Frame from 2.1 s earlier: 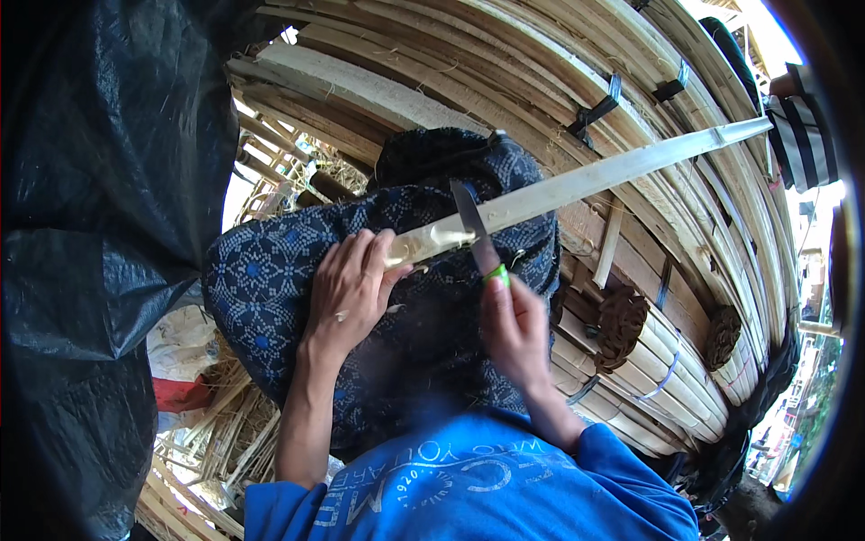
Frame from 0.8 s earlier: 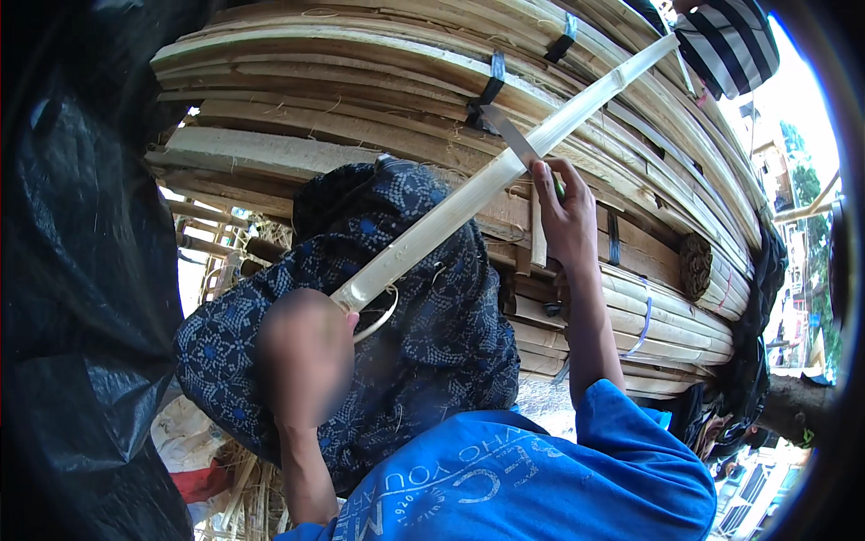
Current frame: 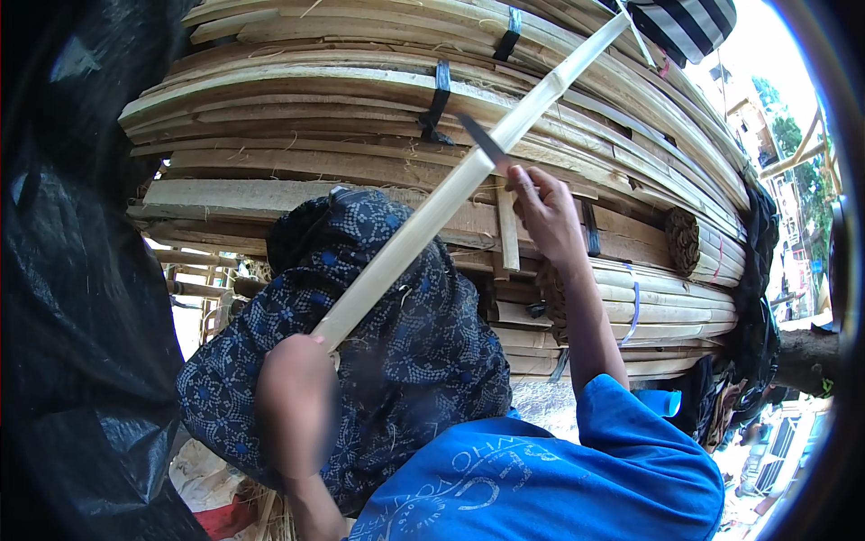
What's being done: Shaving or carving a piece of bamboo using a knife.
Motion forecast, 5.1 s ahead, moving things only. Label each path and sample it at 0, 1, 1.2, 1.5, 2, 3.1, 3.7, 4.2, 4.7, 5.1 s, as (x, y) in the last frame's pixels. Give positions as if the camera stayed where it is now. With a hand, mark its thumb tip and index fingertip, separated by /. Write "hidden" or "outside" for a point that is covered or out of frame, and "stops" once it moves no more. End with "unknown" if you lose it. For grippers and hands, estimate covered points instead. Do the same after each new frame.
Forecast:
long pale bamboo strip: (466, 177) (424, 207) (423, 207) (421, 206) (383, 215) (378, 235) (378, 250) stops
knife with green handle: (497, 157) (454, 188) (456, 191) (453, 194) (415, 223) (466, 171) (481, 171) (393, 251) (437, 203) (487, 165)
left hand: (324, 366)/(312, 339) (308, 408)/(301, 386) (370, 352)/(346, 303) (371, 298)/(365, 241) (248, 389)/(266, 334) (277, 356)/(246, 336) (268, 369)/(240, 354) (276, 368)/(245, 353) stops
right hand: (512, 171)/(505, 191) (469, 199)/(470, 222) (465, 204)/(465, 225) (464, 203)/(463, 228) (430, 230)/(441, 256) (489, 178)/(481, 216) (496, 179)/(488, 216) (433, 228)/(440, 259) (488, 173)/(478, 202) (491, 171)/(487, 201)

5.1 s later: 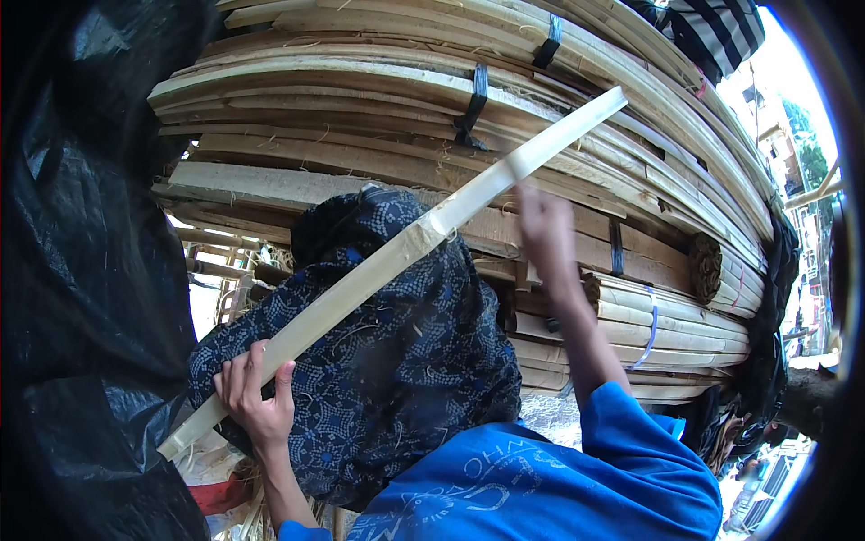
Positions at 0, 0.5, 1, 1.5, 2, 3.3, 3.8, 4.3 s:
long pale bamboo strip: (399, 253) (394, 252) (393, 256) (391, 266) (400, 264) (376, 278) (352, 287) (367, 290)
knife with green handle: (519, 176) (500, 203) (427, 252) (444, 241) (570, 175) (513, 214) (500, 222) (571, 217)
left hand: (289, 359)/(260, 343) (288, 358)/(260, 339) (289, 359)/(261, 340) (295, 363)/(264, 344) (296, 362)/(266, 343) (299, 361)/(269, 342) (294, 354)/(269, 346) (276, 380)/(252, 368)
right hand: (522, 182)/(515, 212) (512, 235)/(502, 241) (452, 270)/(469, 277) (464, 252)/(478, 264) (573, 190)/(571, 213) (518, 227)/(512, 264) (500, 240)/(500, 273) (570, 234)/(541, 262)

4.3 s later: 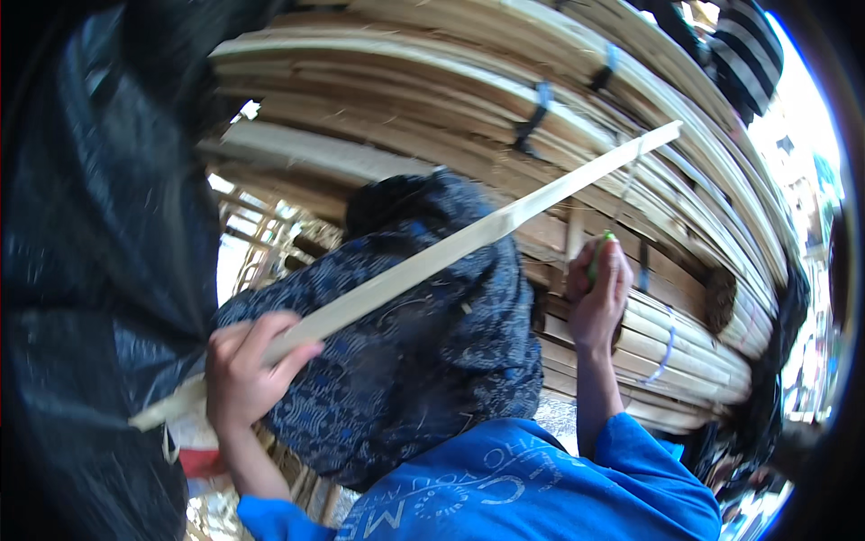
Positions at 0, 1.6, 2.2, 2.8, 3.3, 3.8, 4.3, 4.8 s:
long pale bamboo strip: (422, 265) (498, 249) (470, 256) (487, 259) (514, 255) (568, 240) (597, 221) (590, 228)
knife with green handle: (614, 223) (522, 278) (420, 300) (463, 302) (532, 283) (553, 283) (598, 268) (586, 264)
left hand: (314, 344)/(293, 327) (364, 310)/(350, 288) (352, 303)/(342, 258) (380, 311)/(364, 265) (379, 313)/(373, 272) (370, 309)/(368, 281) (469, 273)/(463, 240) (388, 292)/(377, 238)
right hand: (612, 238)/(583, 261) (539, 284)/(519, 322) (434, 312)/(416, 341) (472, 322)/(457, 334) (537, 303)/(521, 310) (558, 304)/(539, 309) (600, 286)/(580, 289) (591, 281)/(572, 287)

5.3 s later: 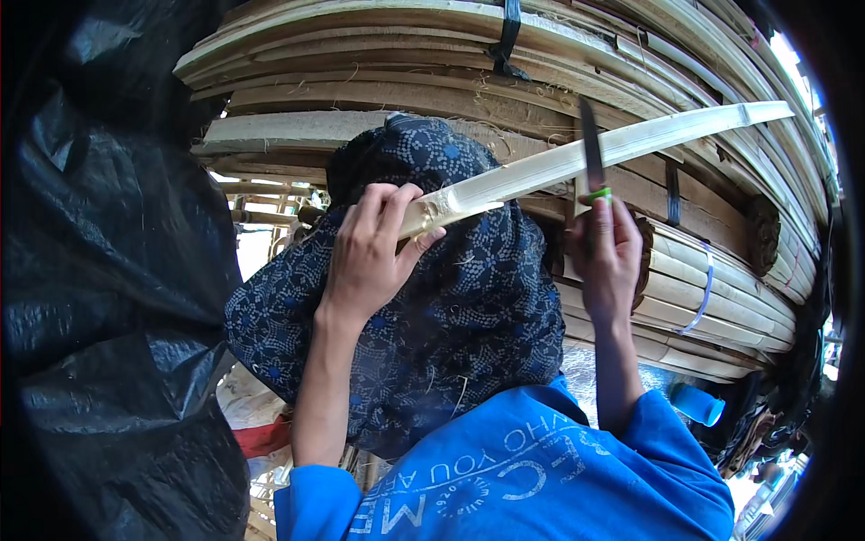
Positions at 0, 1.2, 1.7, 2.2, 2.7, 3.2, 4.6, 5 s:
long pale bamboo strip: (561, 164) (586, 164) (584, 168) (613, 159) (579, 173) (580, 174) (575, 174) (613, 162)
knife with green handle: (596, 179) (695, 207) (497, 237) (650, 211) (579, 205) (539, 232) (654, 204) (681, 177)
left hand: (442, 230)/(417, 192) (450, 230)/(435, 198) (443, 240)/(430, 206) (480, 273)/(472, 221) (463, 240)/(455, 234) (451, 241)/(442, 243) (277, 207)/(253, 188) (449, 238)/(437, 203)
right hand: (605, 199)/(580, 200) (592, 232)/(576, 248) (526, 250)/(516, 278) (654, 228)/(631, 252) (584, 222)/(567, 251) (568, 255)/(551, 260) (662, 224)/(639, 222) (687, 191)/(680, 188)

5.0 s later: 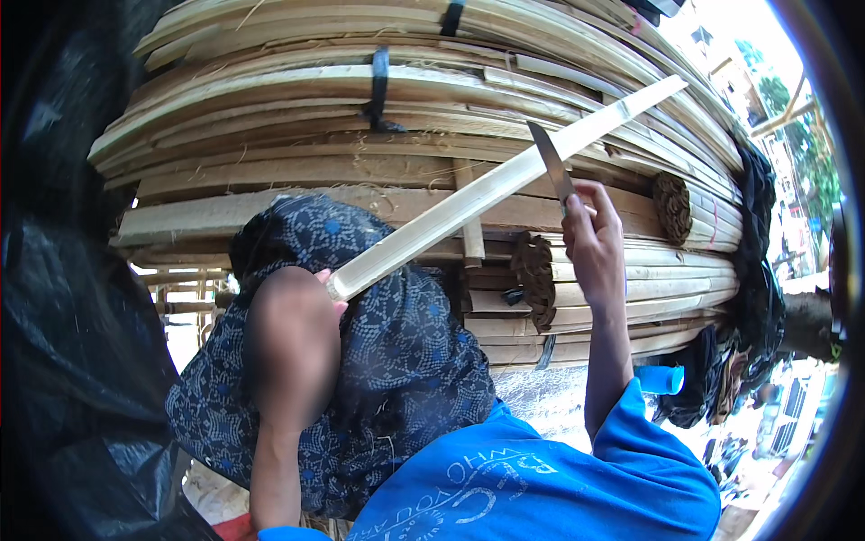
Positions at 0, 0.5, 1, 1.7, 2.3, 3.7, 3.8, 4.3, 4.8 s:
knife with green handle: (561, 183) (555, 162) (554, 163) (426, 248) (545, 161) (525, 182) (529, 169) (517, 167) (518, 168)
left hand: (343, 305)/(325, 274) (347, 310)/(329, 281) (341, 321)/(323, 290) (347, 314)/(329, 285) (355, 316)/(333, 287) stops
right hand: (569, 195)/(563, 193) (564, 163)/(558, 182) (561, 166)/(556, 185) (446, 259)/(441, 264) (551, 171)/(547, 142) (538, 194)/(535, 153) (538, 183)/(535, 145) (529, 184)/(518, 146) (524, 190)/(518, 152)

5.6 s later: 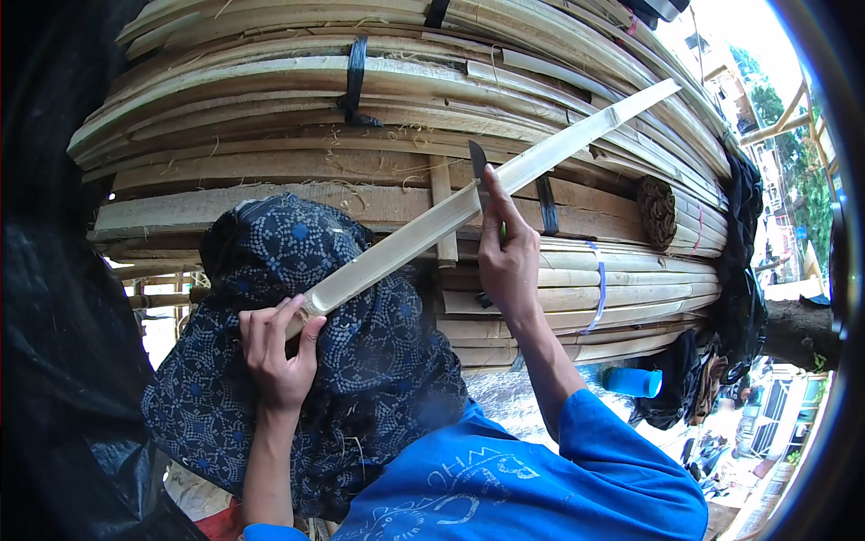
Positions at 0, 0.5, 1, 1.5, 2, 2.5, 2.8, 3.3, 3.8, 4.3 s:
long pale bamboo strip: (473, 199) (482, 198) (489, 188) (487, 191) stops
knife with green handle: (485, 192) (489, 199) (492, 213) (506, 226) (506, 226) (483, 223) (482, 206) (491, 210) (476, 226) (481, 227)
left hand: (320, 317)/(295, 297) (324, 312)/(300, 288) (476, 188)/(465, 178) (464, 183)/(457, 182) (464, 189)/(460, 184) (461, 192)/(449, 197) (462, 193)/(450, 198) (461, 195)/(447, 199) (456, 195)/(446, 202) (451, 193)/(443, 202)
right hand: (491, 212)/(493, 162) (501, 213)/(504, 166) (488, 228)/(497, 192) (509, 244)/(494, 233) (509, 244)/(481, 245) (483, 243)/(472, 266) (480, 224)/(475, 250) (489, 228)/(479, 250) (476, 242)/(470, 270) (477, 246)/(471, 271)

